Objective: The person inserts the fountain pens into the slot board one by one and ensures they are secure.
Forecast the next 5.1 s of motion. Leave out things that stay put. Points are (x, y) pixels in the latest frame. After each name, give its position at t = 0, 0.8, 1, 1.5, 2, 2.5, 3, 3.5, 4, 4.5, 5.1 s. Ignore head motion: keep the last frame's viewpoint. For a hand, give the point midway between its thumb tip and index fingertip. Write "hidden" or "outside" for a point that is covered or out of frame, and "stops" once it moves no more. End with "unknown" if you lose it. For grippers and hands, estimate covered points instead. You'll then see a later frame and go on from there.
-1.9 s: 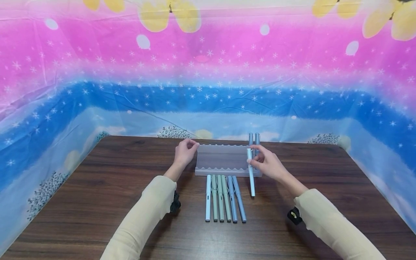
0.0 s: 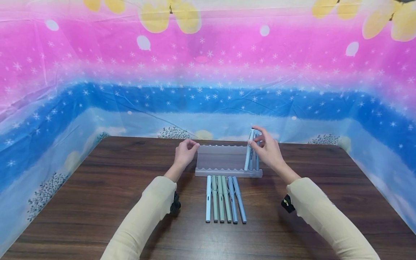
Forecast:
right hand: (244, 134) (242, 137) (242, 139) (240, 141) (240, 142) (240, 141) (240, 139) (240, 139) (240, 139) (240, 143) (239, 154)

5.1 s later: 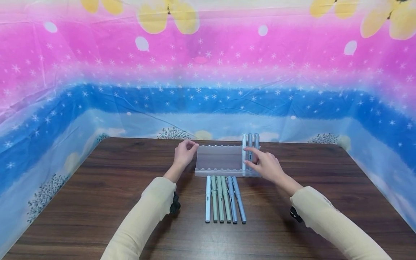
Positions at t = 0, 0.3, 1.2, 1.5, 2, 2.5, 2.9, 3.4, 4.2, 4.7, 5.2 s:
blue fountain pen: (239, 200) (239, 200) (239, 200) (239, 200) (239, 200) (241, 200) (246, 201) (248, 204) (249, 201) (248, 194) (248, 185)
right hand: (238, 154) (239, 158) (233, 174) (232, 176) (228, 178) (228, 180) (230, 180) (230, 183) (233, 179) (234, 171) (236, 163)

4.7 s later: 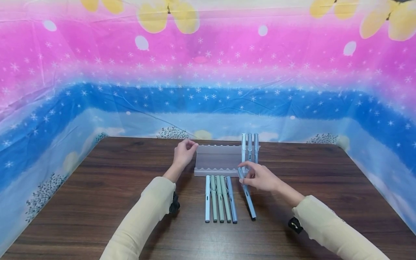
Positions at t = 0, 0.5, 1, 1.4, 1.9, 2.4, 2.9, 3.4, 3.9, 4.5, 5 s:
blue fountain pen: (247, 194) (247, 185) (247, 177) (246, 170) (246, 162) (245, 155) (242, 150) (240, 148) (239, 152) stops
right hand: (233, 171) (235, 162) (238, 156) (238, 151) (239, 144) (238, 139) (237, 134) (236, 134) (234, 139) stops

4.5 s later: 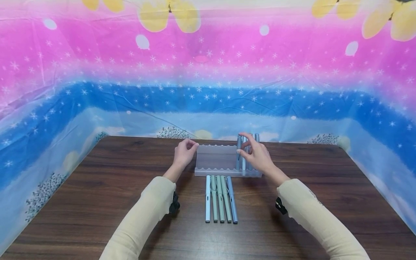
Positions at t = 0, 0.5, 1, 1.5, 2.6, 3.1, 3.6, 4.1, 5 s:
right hand: (233, 141) (233, 140) (233, 139) (232, 139) (236, 144) (236, 154) (236, 162) (237, 168) (230, 177)

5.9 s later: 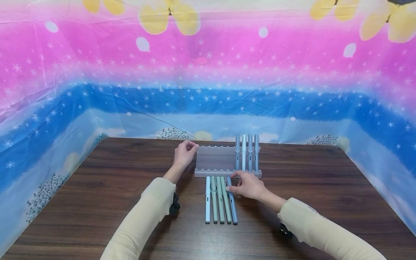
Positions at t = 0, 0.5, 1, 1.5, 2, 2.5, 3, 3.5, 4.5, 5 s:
blue fountain pen: (232, 201) (235, 202) (241, 204) (242, 204) (242, 202) (240, 191) (239, 182) (237, 172) (236, 159) (235, 152)
right hand: (224, 180) (223, 181) (227, 184) (227, 183) (228, 179) (228, 169) (229, 161) (229, 153) (230, 142) (230, 137)

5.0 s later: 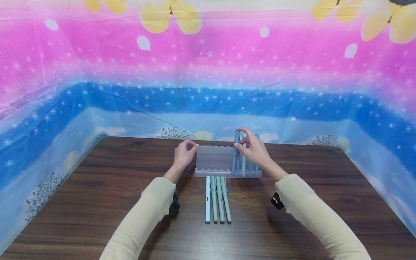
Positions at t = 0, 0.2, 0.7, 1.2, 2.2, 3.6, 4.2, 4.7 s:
right hand: (230, 137) (230, 135) (230, 136) (228, 140) (228, 141) (227, 139) (229, 144) (233, 155)

